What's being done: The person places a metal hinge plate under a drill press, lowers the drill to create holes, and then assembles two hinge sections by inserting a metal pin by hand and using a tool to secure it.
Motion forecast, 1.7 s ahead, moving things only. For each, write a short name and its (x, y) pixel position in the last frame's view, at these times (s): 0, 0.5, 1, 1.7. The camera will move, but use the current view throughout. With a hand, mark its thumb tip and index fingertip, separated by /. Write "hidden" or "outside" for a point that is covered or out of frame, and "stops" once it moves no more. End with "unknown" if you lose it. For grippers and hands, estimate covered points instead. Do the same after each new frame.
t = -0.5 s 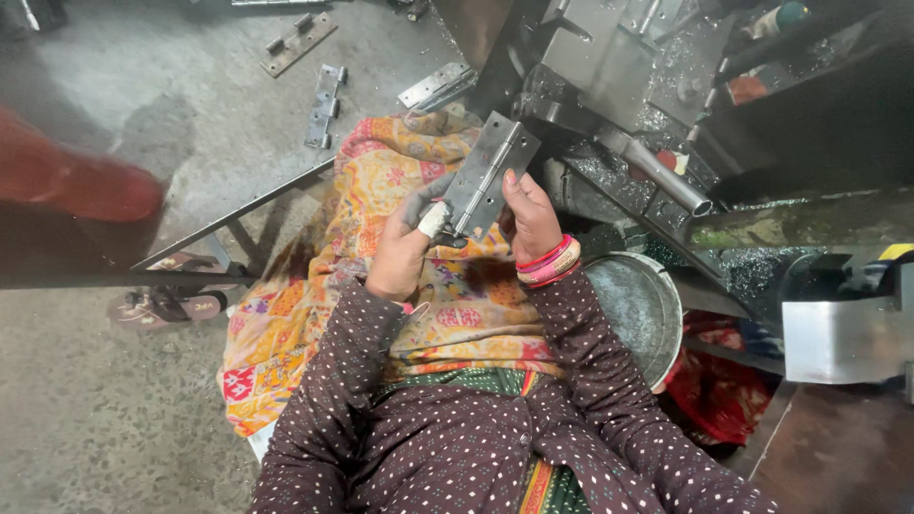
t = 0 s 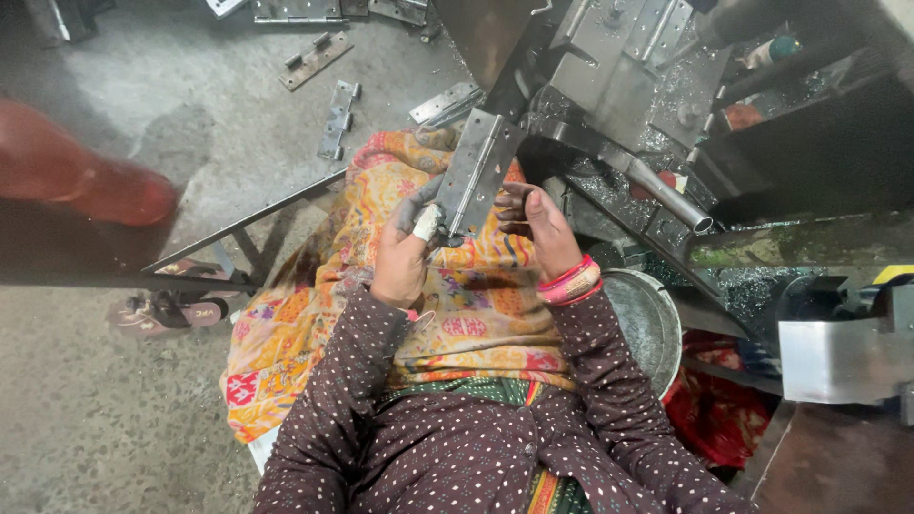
steel butt hinge: (478, 171) (462, 162) (445, 169) (390, 79)
left hand: (433, 213)/(440, 183) (422, 211)/(424, 182) (415, 215)/(414, 186) (385, 152)/(367, 120)
right hand: (536, 195)/(507, 190) (516, 218)/(492, 221) (525, 218)/(504, 220) (522, 227)/(505, 227)

